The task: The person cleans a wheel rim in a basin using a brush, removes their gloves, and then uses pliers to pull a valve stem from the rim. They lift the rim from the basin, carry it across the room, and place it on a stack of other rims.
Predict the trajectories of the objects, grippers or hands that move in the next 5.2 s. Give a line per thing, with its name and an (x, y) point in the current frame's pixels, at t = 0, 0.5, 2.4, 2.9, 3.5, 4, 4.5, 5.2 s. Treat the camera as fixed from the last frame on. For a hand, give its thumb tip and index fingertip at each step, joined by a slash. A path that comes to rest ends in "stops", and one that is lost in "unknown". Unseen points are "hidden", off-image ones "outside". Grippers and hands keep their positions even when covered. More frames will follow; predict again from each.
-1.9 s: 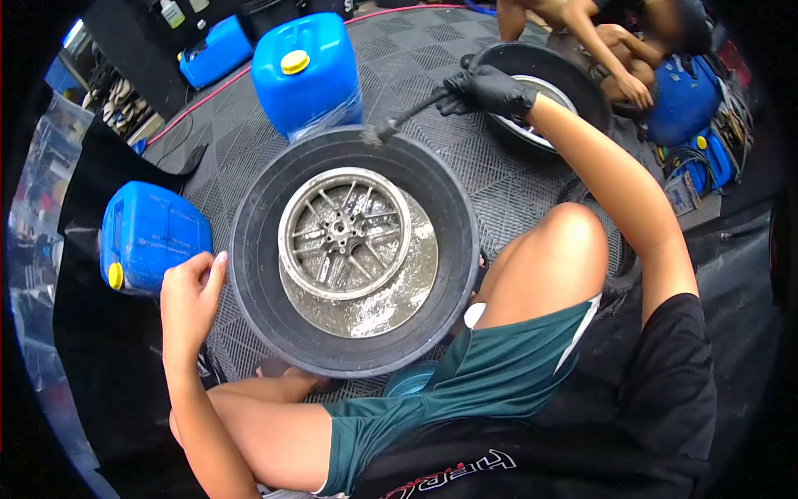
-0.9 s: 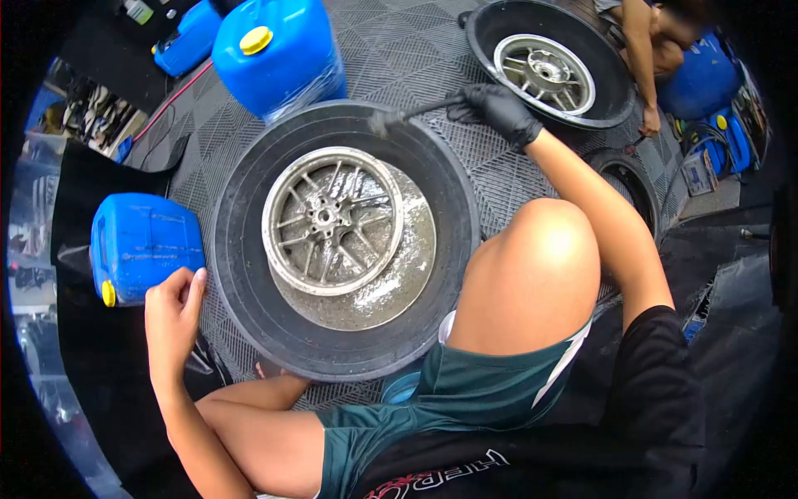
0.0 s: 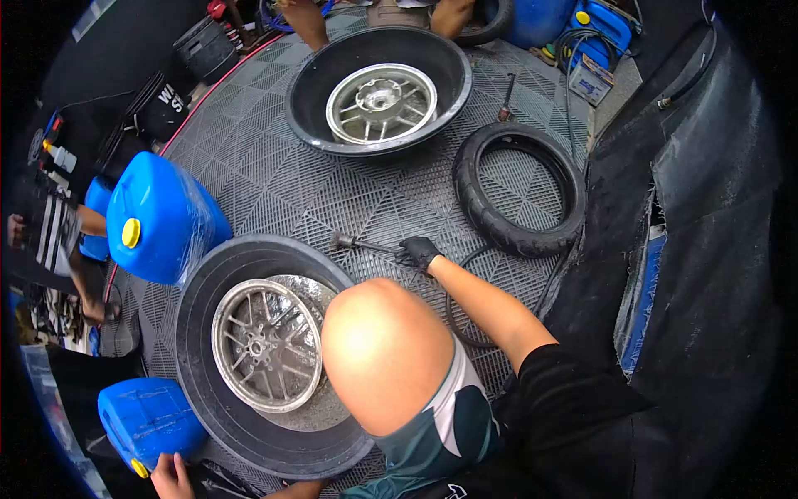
black-handled brush: (370, 246) (225, 461) stops
left hand: (177, 458)/(171, 458) (183, 475)/(185, 477) outside unknown
right hand: (401, 242)/(395, 247) (409, 239)/(402, 243) (234, 306)/(238, 293) unknown

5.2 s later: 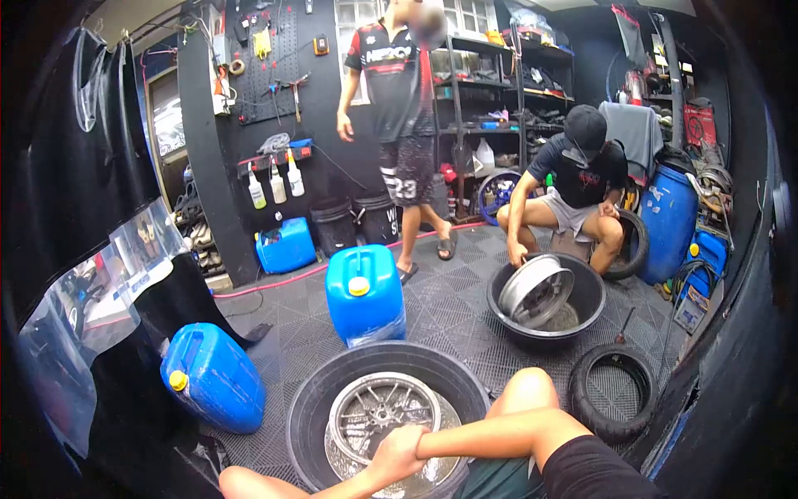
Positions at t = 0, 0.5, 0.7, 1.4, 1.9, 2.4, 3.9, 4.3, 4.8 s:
left hand: (430, 455)/(430, 433) (410, 438)/(413, 406) (408, 433)/(409, 405) (409, 414)/(408, 407) (404, 412)/(401, 408) (406, 415)/(404, 410) (372, 389)/(364, 368) (369, 390)/(363, 368) (373, 396)/(363, 374)
right hand: (385, 455)/(389, 450) (379, 440)/(383, 437) (379, 438)/(382, 435) (386, 413)/(389, 412) (392, 421)/(397, 420) (390, 421)/(398, 420) (364, 370)/(368, 369) stops

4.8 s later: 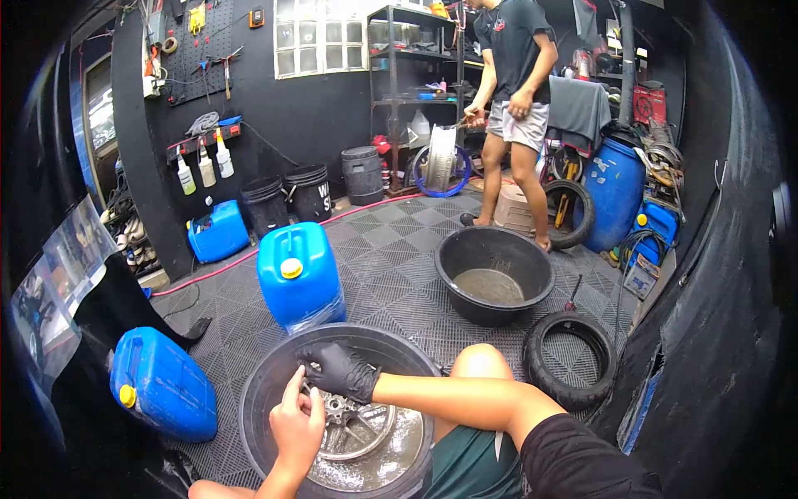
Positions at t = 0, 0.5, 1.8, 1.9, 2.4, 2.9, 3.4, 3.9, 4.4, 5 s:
left hand: (316, 394)/(302, 371) (330, 405)/(313, 375) (319, 391)/(317, 382) (321, 391)/(318, 380) (324, 397)/(317, 379) (313, 403)/(308, 389) (313, 395)/(308, 389) (311, 394)/(305, 391) (303, 387)/(298, 385) (347, 408)/(338, 403)
right hand: (305, 367)/(303, 358) (310, 374)/(299, 364) (313, 384)/(300, 352) (310, 383)/(297, 352) (320, 379)/(297, 356) (306, 387)/(285, 372) (311, 381)/(288, 362) (310, 381)/(293, 362) (301, 377)/(294, 359) (336, 296)/(274, 310)

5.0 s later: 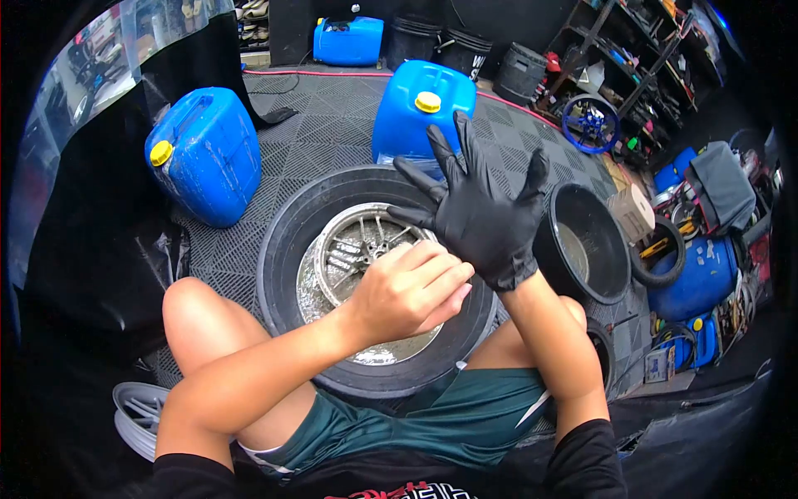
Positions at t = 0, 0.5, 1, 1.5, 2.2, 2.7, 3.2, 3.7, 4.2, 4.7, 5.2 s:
left hand: (462, 289)/(463, 278) (467, 309)/(487, 308) (448, 270)/(461, 248) (389, 226)/(403, 163) (379, 214)/(398, 160) (383, 206)/(402, 181) (378, 194)/(394, 183) (385, 194)/(396, 184) (407, 215)/(433, 200) (431, 218)/(455, 205) (435, 234)/(453, 229)

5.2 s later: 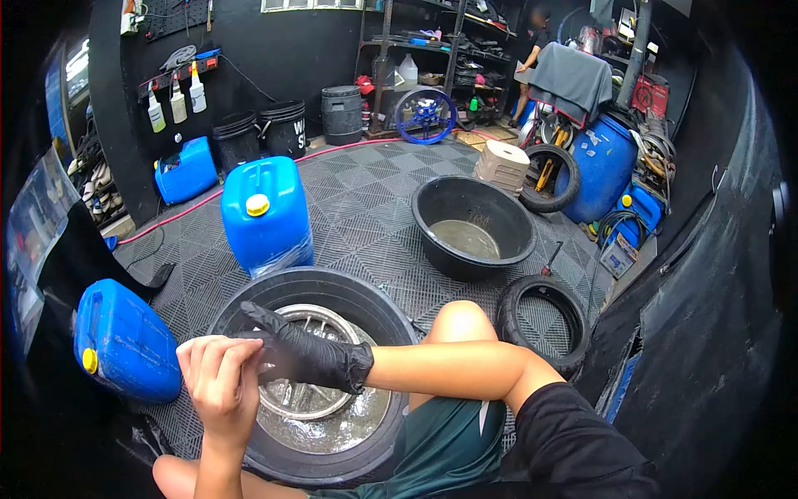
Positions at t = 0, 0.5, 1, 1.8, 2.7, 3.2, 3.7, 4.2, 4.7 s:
orange-handled pliers: hidden hidden (317, 218) (317, 218) (317, 218) (317, 218) (344, 242) (340, 215) (258, 288)
left hand: (254, 354)/(255, 349) (271, 363)/(266, 358) (316, 422)/(301, 417) (242, 174)/(247, 187) (246, 171)/(252, 183) (247, 173)/(254, 186) (249, 179)/(252, 190) (232, 280)/(231, 270) (272, 420)/(257, 401)
right hand: (255, 361)/(235, 313) (269, 353)/(247, 331) (284, 277)/(289, 275) (342, 238)/(344, 237) (329, 227)/(332, 228) (336, 229)/(335, 226) (348, 246)/(351, 245) (359, 211)/(356, 214) (304, 280)/(284, 293)

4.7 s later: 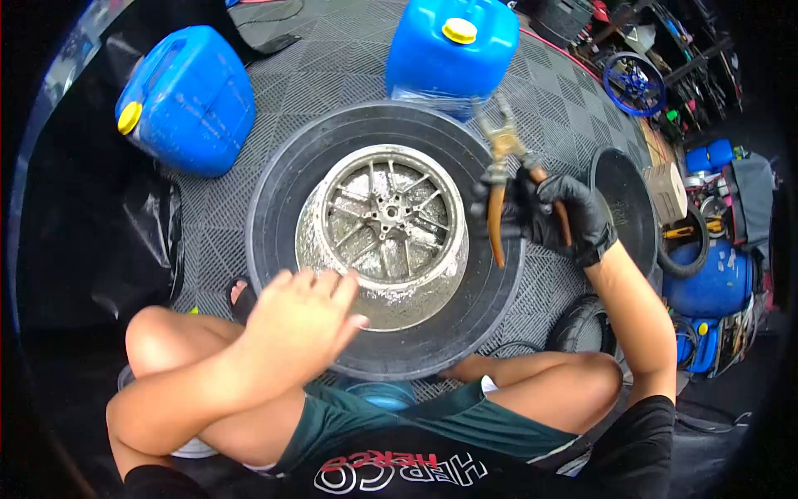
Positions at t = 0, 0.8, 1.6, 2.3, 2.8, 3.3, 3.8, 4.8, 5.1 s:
silver spoked wheel rim: (389, 216) (389, 216) (386, 218) (395, 214) (383, 198) (377, 201) (342, 210) (345, 185) (361, 181)
orange-handled pliers: (514, 175) (431, 312) (423, 308) (455, 248) (416, 192) (349, 180) (287, 171) (296, 105) (338, 99)
left hand: (352, 335)/(345, 295) (283, 385)/(277, 345) (290, 375)/(286, 335) (242, 361)/(232, 321) (219, 370)/(203, 336) (237, 374)/(223, 335) (209, 339)/(200, 312) (256, 473)/(273, 457) (252, 464)/(276, 438)
right hand: (545, 194)/(488, 175) (454, 286)/(453, 294) (440, 293)/(444, 302) (504, 247)/(503, 243) (442, 182)/(486, 188) (384, 199)/(387, 191) (294, 171)/(305, 163) (286, 103)/(304, 97) (337, 92)/(357, 91)

